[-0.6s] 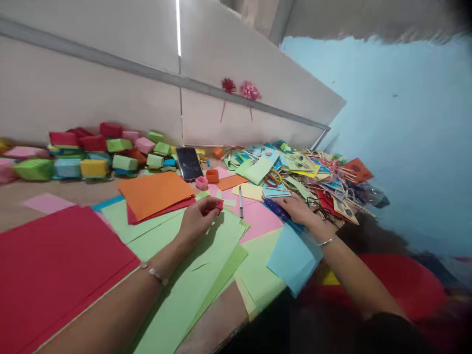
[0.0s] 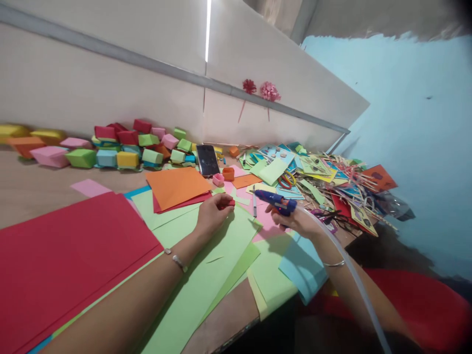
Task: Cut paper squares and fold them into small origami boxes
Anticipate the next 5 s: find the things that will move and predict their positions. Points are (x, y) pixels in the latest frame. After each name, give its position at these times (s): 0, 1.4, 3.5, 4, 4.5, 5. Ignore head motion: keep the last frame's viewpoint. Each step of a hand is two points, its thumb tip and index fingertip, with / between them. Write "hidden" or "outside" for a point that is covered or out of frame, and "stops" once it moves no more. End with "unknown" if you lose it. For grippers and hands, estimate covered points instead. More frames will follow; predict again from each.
blue hot glue gun: hidden (259, 211) (283, 191) (284, 200) stops
red pleated paper strip: (232, 203) (231, 203) (221, 194) (193, 186) (203, 197) (204, 195)
left hand: (233, 207)/(232, 200) (230, 207)/(233, 202) (225, 198)/(223, 191) (199, 193)/(195, 183) (202, 197)/(201, 189) (203, 198)/(206, 192)

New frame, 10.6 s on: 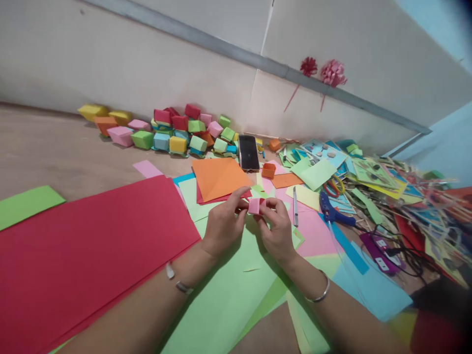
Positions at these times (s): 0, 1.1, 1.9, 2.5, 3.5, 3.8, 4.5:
blue hot glue gun: (330, 211) (330, 211) (330, 211) (330, 211) (330, 211) (330, 208) (440, 177)
small pink paper box: (255, 206) (258, 200) (255, 201) (256, 198) (242, 216) stops
red pleated paper strip: hidden (247, 193) (244, 196) (244, 208) (234, 225) stops
left hand: (243, 208)/(249, 188) (247, 193)/(244, 193) (244, 188)/(251, 201) (249, 190)/(239, 190) unknown
right hand: (258, 212)/(251, 207) (263, 207)/(253, 204) (263, 207)/(253, 202) (257, 211)/(255, 208) (364, 188)/(351, 185) (340, 211)/(333, 209) (409, 186)/(402, 181)

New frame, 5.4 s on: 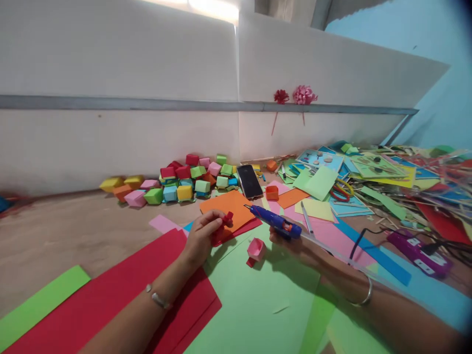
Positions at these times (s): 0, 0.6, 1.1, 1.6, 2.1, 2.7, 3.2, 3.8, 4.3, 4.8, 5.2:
blue hot glue gun: (335, 209) (274, 236) (273, 238) (270, 242) (269, 243) (269, 243) (270, 243) (270, 242) (268, 245) (270, 243) (326, 194)
red pleated paper strip: (226, 220) (231, 223) (236, 222) (236, 225) (235, 225) (235, 226) (236, 227) (237, 228) (235, 227) (236, 226) (236, 222)
left hand: (226, 220)/(223, 219) (235, 219)/(236, 223) (239, 221)/(235, 223) (240, 223)/(236, 225) (240, 223)/(236, 225) (240, 224)/(237, 225) (240, 225)/(237, 226) (240, 225)/(236, 227) (238, 224)/(235, 227) (239, 224)/(235, 226) (240, 221)/(237, 223)

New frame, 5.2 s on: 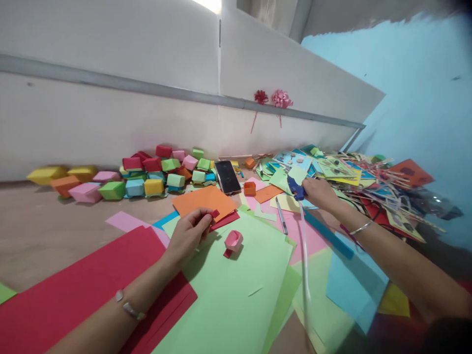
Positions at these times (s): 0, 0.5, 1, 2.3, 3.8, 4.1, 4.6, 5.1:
blue hot glue gun: (296, 189) (299, 197) (303, 205) stops
small orange paper box: (249, 189) (249, 189) (242, 188) (214, 219) (215, 211) (218, 211) stops
right hand: (301, 192)/(304, 189) (268, 190)/(266, 177) (246, 195)/(244, 185) (227, 223)/(208, 208) (232, 217)/(223, 202) (232, 218)/(220, 204) (226, 210)/(221, 196) (226, 212)/(223, 199)

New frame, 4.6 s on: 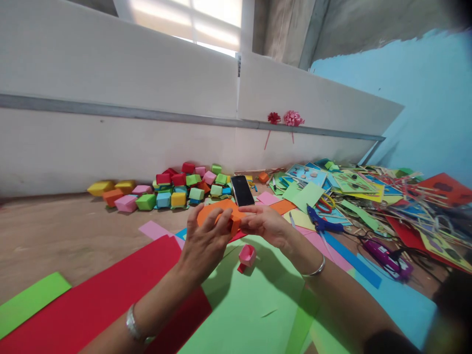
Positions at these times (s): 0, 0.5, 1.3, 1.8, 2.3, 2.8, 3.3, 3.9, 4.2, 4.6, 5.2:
blue hot glue gun: (319, 222) (319, 222) (319, 222) (319, 222) (319, 222) (319, 222) (320, 222) (327, 214) (329, 187) (275, 236) (280, 247)
small orange paper box: (236, 222) (234, 222) (233, 222) (232, 222) (235, 229) (231, 241) (232, 248) stops
red pleated paper strip: hidden hidden hidden hidden (238, 228) (227, 233) (233, 240) (233, 239) (234, 237) (233, 238) (238, 237)
left hand: (227, 227)/(232, 230) (232, 222)/(232, 226) (233, 224)/(230, 232) (231, 224)/(232, 225) (229, 230)/(235, 226) (229, 234)/(231, 231) (236, 241)/(238, 239) stops
right hand: (241, 224)/(237, 209) (241, 225)/(239, 212) (239, 224)/(238, 213) (246, 230)/(236, 215) (230, 240)/(225, 216) (243, 237)/(235, 217) (334, 228)/(326, 224) (334, 221)/(322, 209) (327, 202)/(327, 200) (275, 254)/(270, 241) (266, 262)/(284, 261)

